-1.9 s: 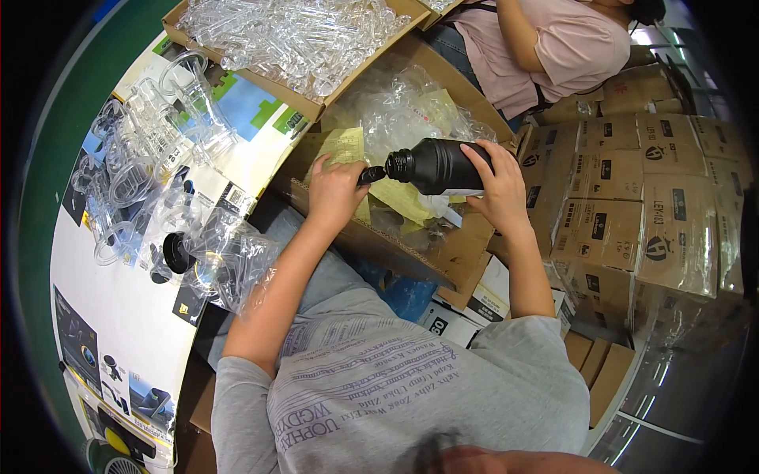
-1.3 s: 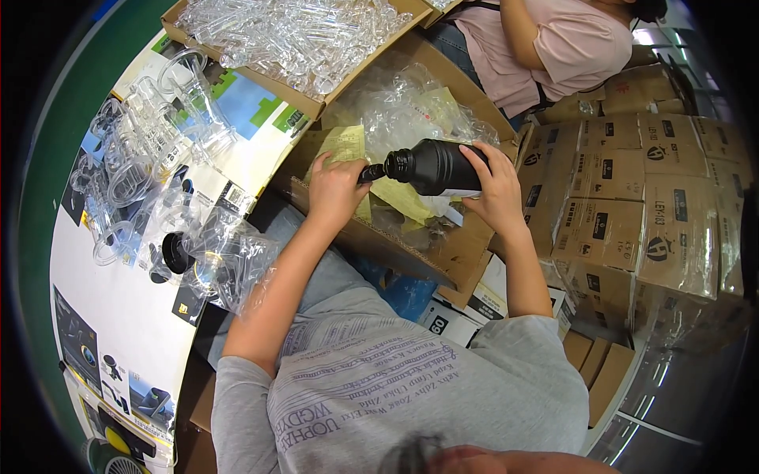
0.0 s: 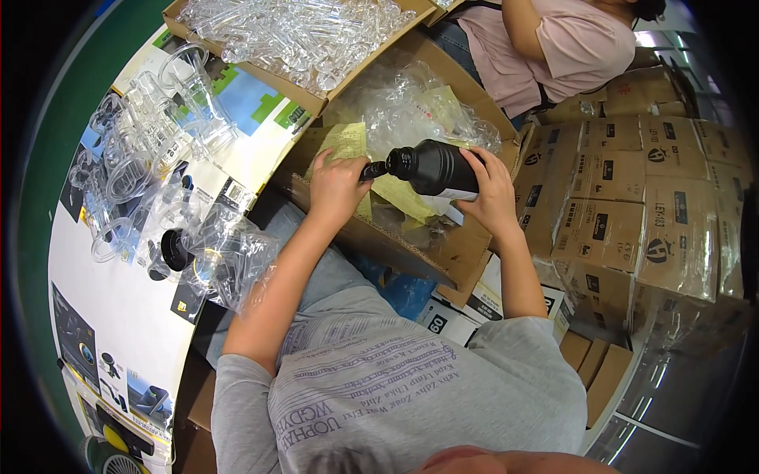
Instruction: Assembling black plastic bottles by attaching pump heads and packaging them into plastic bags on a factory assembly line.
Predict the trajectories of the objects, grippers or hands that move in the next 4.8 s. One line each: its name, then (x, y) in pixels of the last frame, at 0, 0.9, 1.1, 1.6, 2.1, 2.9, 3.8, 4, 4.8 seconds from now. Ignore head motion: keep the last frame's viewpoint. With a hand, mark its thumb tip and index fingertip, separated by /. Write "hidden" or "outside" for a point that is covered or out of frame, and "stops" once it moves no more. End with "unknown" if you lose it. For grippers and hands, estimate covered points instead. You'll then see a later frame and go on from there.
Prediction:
right hand: (466, 199)/(465, 152) (463, 200)/(466, 153) (462, 201)/(466, 153) (460, 200)/(466, 154) (458, 202)/(465, 155) (454, 204)/(465, 157) (448, 209)/(461, 160) stops

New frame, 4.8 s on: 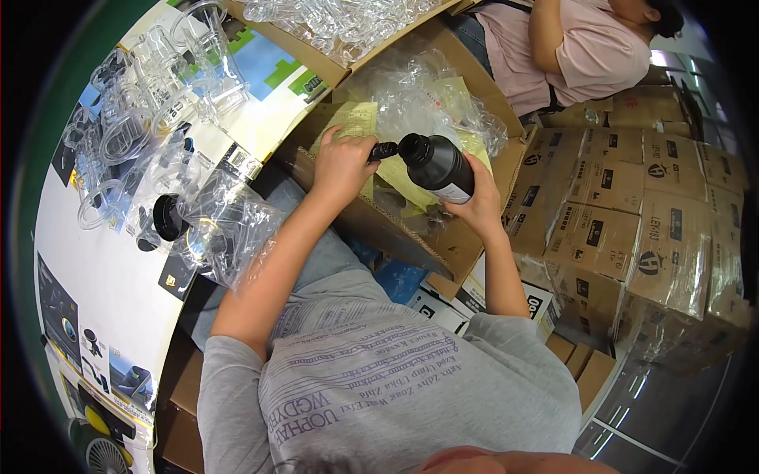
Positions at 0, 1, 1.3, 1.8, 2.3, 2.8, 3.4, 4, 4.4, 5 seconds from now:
large black bottle with label: (440, 167) (442, 169) (442, 168) (433, 170) (433, 171) (432, 166) (484, 148) (463, 128) (455, 128) (457, 130)
small black bottle: (370, 154) (370, 153) (371, 152) (370, 153) (370, 154) (371, 151) (430, 199) (43, 235) (59, 180) (62, 187)
left hand: (374, 163)/(375, 148) (375, 163)/(375, 146) (376, 162)/(376, 145) (375, 163)/(374, 147) (374, 162)/(373, 147) (374, 161)/(374, 145) (431, 217)/(436, 188) unknown
right hand: (448, 199)/(466, 152) (443, 204)/(467, 153) (443, 204)/(466, 154) (438, 205)/(458, 155) (440, 204)/(459, 157) (425, 204)/(457, 157) (447, 171)/(496, 155) (425, 157)/(490, 128) (414, 163)/(478, 128) (410, 176)/(481, 128)

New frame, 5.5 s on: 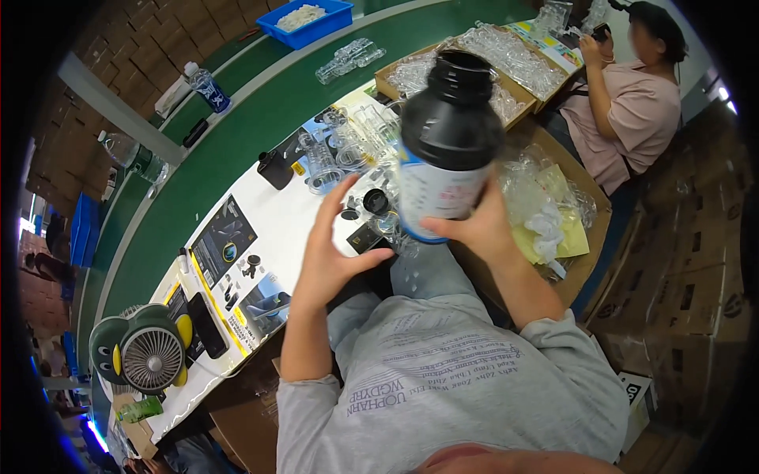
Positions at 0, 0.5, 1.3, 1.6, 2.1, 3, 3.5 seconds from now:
large black bottle with label: (448, 152) (277, 220) (272, 255) (276, 254) (275, 251) (284, 246) (303, 236)
black screw cap: (376, 201) (376, 201) (376, 201) (356, 195) (355, 191) (348, 188) (351, 173)
clear plastic bag: (401, 233) (401, 233) (403, 214) (384, 201) (381, 197) (376, 190) (382, 180)
left hand: (389, 250)/(350, 177) (320, 277)/(284, 235) (313, 294)/(272, 261) (317, 296)/(271, 264) (315, 294)/(268, 260) (315, 292)/(265, 257) (325, 286)/(277, 247)
right hand: (424, 225)/(462, 146) (304, 282)/(311, 196) (391, 220)/(391, 192) (363, 217)/(369, 181) (356, 206)/(368, 177) (370, 183)/(367, 172) (399, 168)/(370, 157)

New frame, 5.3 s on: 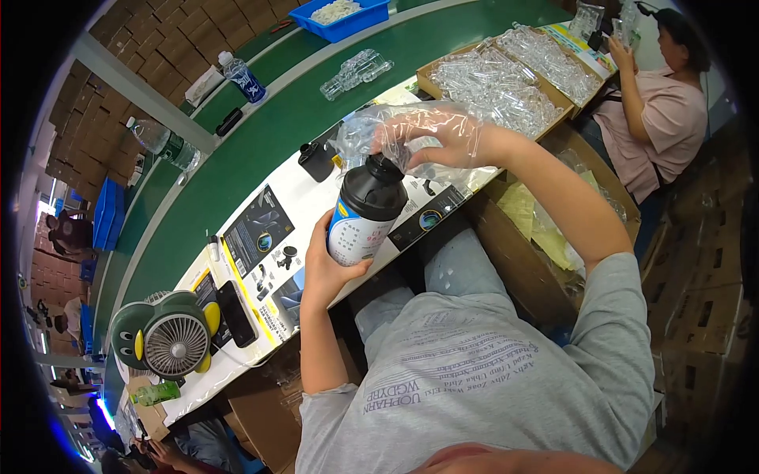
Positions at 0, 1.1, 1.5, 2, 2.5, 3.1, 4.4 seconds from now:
large black bottle with label: (365, 212) (361, 204) (361, 204) (351, 192) (355, 201) (354, 201) (350, 209)
black screw cap: (385, 162) (382, 154) (380, 152) (372, 139) (373, 149) (371, 150) (359, 158)
clear plastic bag: (409, 136) (398, 128) (398, 122) (394, 114) (405, 121) (404, 124) (364, 153)
left hand: (369, 259)/(333, 211) (366, 251)/(328, 207) (365, 256)/(330, 206) (355, 237)/(314, 198) (363, 251)/(324, 204) (360, 250)/(321, 205) (357, 252)/(317, 206)
right hand: (411, 162)/(379, 143) (405, 153)/(369, 135) (405, 152)/(367, 129) (374, 133)/(375, 108) (394, 153)/(353, 131) (398, 151)/(359, 126) (390, 151)/(357, 133)

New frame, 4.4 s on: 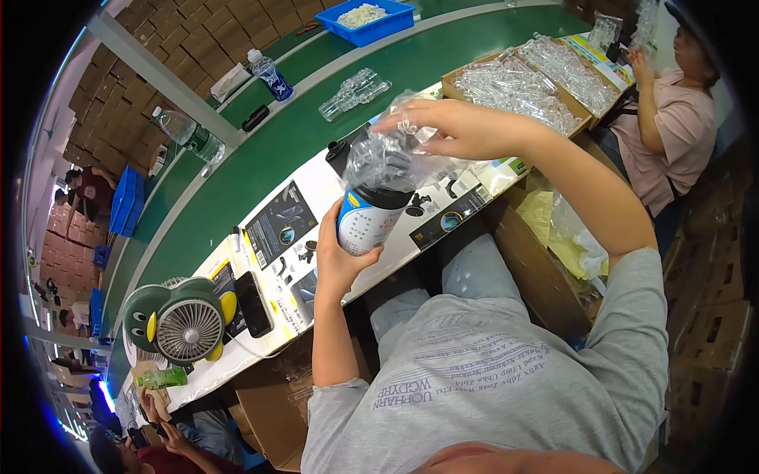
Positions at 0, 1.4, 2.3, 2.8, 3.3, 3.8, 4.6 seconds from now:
clear plastic bag: (391, 152) (397, 137) (393, 151) (379, 151) (423, 110) (426, 111) (401, 148)
left hand: (378, 249)/(341, 202) (366, 245)/(330, 202) (363, 240)/(325, 200) (376, 248)/(337, 206) (378, 249)/(338, 208) (385, 247)/(342, 205) (377, 249)/(340, 205)
right hand: (416, 151)/(386, 133) (392, 155)/(400, 134) (389, 149)/(394, 131) (384, 148)/(381, 129) (417, 74)/(413, 85) (435, 99)/(425, 95) (417, 163)/(400, 134)

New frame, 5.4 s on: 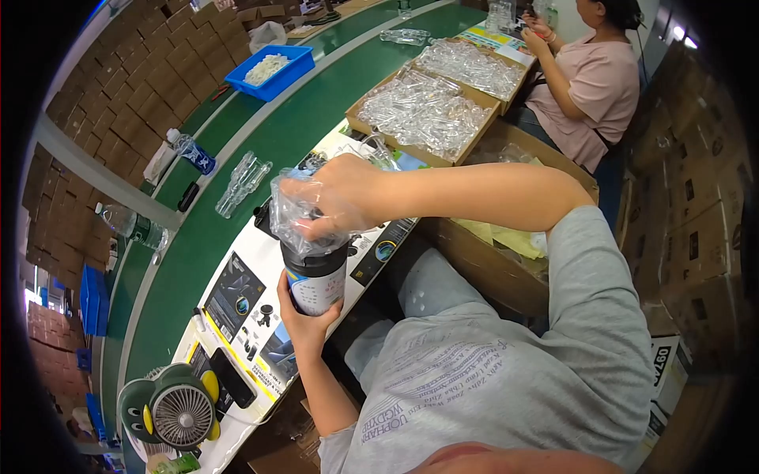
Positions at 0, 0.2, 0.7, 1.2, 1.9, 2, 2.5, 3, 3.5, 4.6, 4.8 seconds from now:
large black bottle with label: (315, 263) (317, 262) (331, 263) (305, 278) (120, 290) (118, 288) (128, 286) (130, 274) (131, 268) stops
black screw cap: (311, 216) (313, 214) (324, 212) (273, 223) (83, 293) (84, 285) (102, 275) (111, 262) (114, 258) stops
clear plastic bag: (311, 211) (310, 208) (325, 199) (358, 150) (409, 211) (412, 211) (467, 219) (481, 220) (474, 223) (458, 260) (521, 231)
left hand: (340, 301)/(289, 268) (342, 303)/(291, 268) (356, 308)/(307, 270) (342, 330)/(295, 288) (140, 282)/(127, 296) (136, 280)/(126, 303) (144, 284)/(134, 310) (147, 275)/(132, 296) (145, 280)/(136, 303) (216, 243)/(205, 232) (208, 250)/(195, 240)
right hand: (303, 231)/(289, 190) (299, 225)/(290, 186) (322, 216)/(320, 186) (385, 125)/(389, 132) (415, 187)/(413, 192) (419, 187)/(420, 197) (449, 196)/(434, 196) (464, 195)/(454, 196) (458, 194)/(457, 199) (476, 213)/(467, 211) (534, 222)/(529, 211)

